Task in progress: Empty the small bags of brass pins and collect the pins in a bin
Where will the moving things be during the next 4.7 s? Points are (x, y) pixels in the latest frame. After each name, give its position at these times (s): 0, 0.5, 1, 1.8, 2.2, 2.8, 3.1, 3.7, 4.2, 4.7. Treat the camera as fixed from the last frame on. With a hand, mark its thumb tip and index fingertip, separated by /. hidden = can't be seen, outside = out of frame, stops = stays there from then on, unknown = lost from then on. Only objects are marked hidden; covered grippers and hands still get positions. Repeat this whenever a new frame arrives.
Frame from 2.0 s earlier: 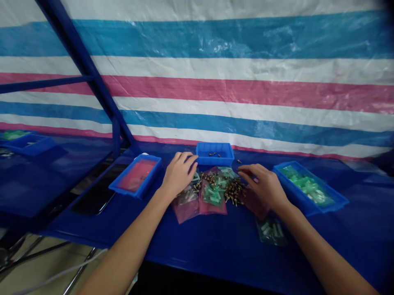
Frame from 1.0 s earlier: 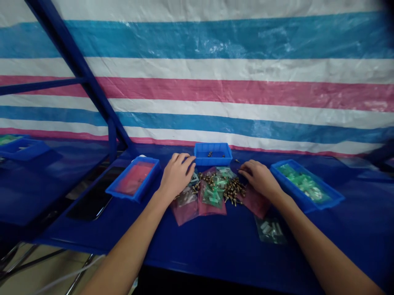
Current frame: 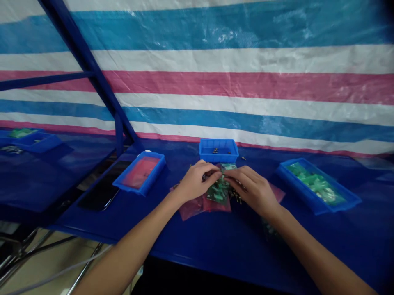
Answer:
small green plastic bag of parts: (218, 189) (217, 190) (215, 188) (217, 184) (221, 177) (272, 149) (321, 159) (310, 175) hidden hidden
left hand: (219, 173)/(220, 175) (209, 170)/(211, 169) (209, 169)/(210, 171) (210, 168)/(211, 171) (223, 178)/(218, 181) (209, 163)/(212, 163) stops
right hand: (231, 181)/(225, 174) (233, 177)/(232, 174) (219, 201)/(221, 202) (223, 195)/(225, 198) (231, 175)/(231, 182) (277, 152)/(278, 146) (327, 158)/(328, 154) (309, 164)/(311, 165) (284, 158)/(283, 158) (237, 172)/(233, 171)

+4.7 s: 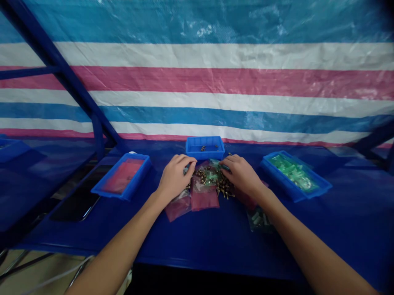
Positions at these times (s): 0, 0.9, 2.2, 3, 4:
small green plastic bag of parts: (212, 171) (205, 172) (210, 174) (296, 172) hidden
small pink plastic bag: (246, 198) (246, 198) (246, 198) (246, 198) (265, 183)
left hand: (194, 164)/(198, 163) (208, 175)/(205, 173) (210, 176)/(206, 183) (193, 166)/(192, 169) (191, 163)/(193, 163)
right hand: (223, 168)/(220, 167) (212, 176)/(210, 172) (210, 181)/(209, 177) (318, 172)/(316, 169) (265, 170)/(271, 168)

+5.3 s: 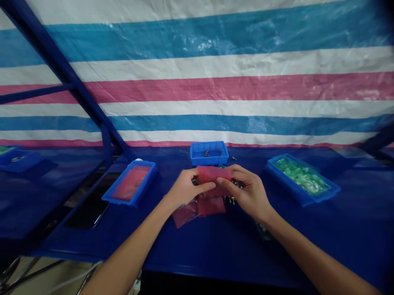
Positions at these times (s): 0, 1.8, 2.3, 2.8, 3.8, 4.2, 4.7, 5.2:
small pink plastic bag: (213, 179) (131, 177) (130, 181) stops
left hand: (216, 185)/(215, 175) (130, 174)/(124, 169) (113, 172)/(114, 167) (144, 176)/(150, 168) (217, 141)/(222, 130) (194, 153)/(196, 147) (192, 163)/(197, 157) (195, 163)/(199, 158)
right hand: (222, 180)/(220, 185) (229, 173)/(226, 171) (230, 172)/(226, 177) (223, 185)/(220, 188) (224, 187)/(226, 189) (227, 163)/(225, 158) (230, 176)/(227, 176) (226, 163)/(223, 160)

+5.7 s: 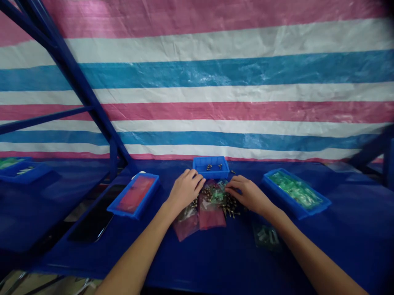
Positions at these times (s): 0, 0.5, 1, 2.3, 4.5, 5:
left hand: (205, 180)/(203, 179) (207, 183)/(202, 187) (207, 183)/(203, 186) (204, 181)/(200, 183) (203, 185)/(199, 184) (211, 182)/(213, 186)
right hand: (228, 190)/(227, 192) (232, 200)/(231, 199) (235, 196)/(233, 199) unknown

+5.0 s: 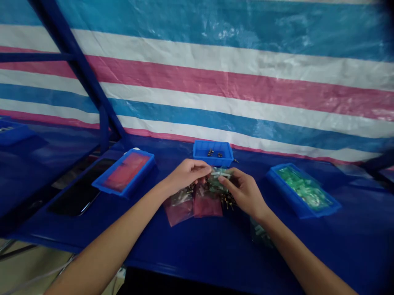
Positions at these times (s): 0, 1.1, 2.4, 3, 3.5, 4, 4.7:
small green plastic bag of parts: hidden (219, 183) (238, 168) (308, 160) (299, 169) (287, 173) (283, 174)
left hand: (212, 169)/(213, 173) (198, 157)/(197, 160) (209, 174)/(209, 173) (208, 172)/(208, 174) stops
right hand: (221, 178)/(220, 178) (283, 163)/(291, 161) (247, 165)/(245, 159) (316, 159)/(320, 158) (307, 166)/(308, 165) (290, 176)/(293, 177) (287, 175)/(285, 173)

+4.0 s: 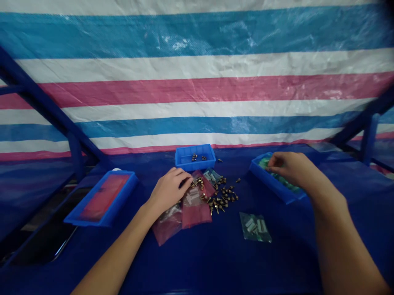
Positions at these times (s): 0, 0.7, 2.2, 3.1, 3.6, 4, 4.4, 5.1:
left hand: (191, 179)/(192, 181) (190, 178)/(191, 180) (185, 174)/(186, 177) (180, 173)/(182, 175) (179, 172)/(180, 175) (178, 171)/(178, 174) (178, 171)/(178, 174) (181, 172)/(178, 179)
right hand: (270, 166)/(272, 167) (267, 166)/(265, 165) (207, 159)/(211, 153) (208, 168)/(207, 166) (202, 187)/(203, 190) (201, 189)/(202, 190) (203, 165)/(204, 158) (197, 184)/(197, 188)

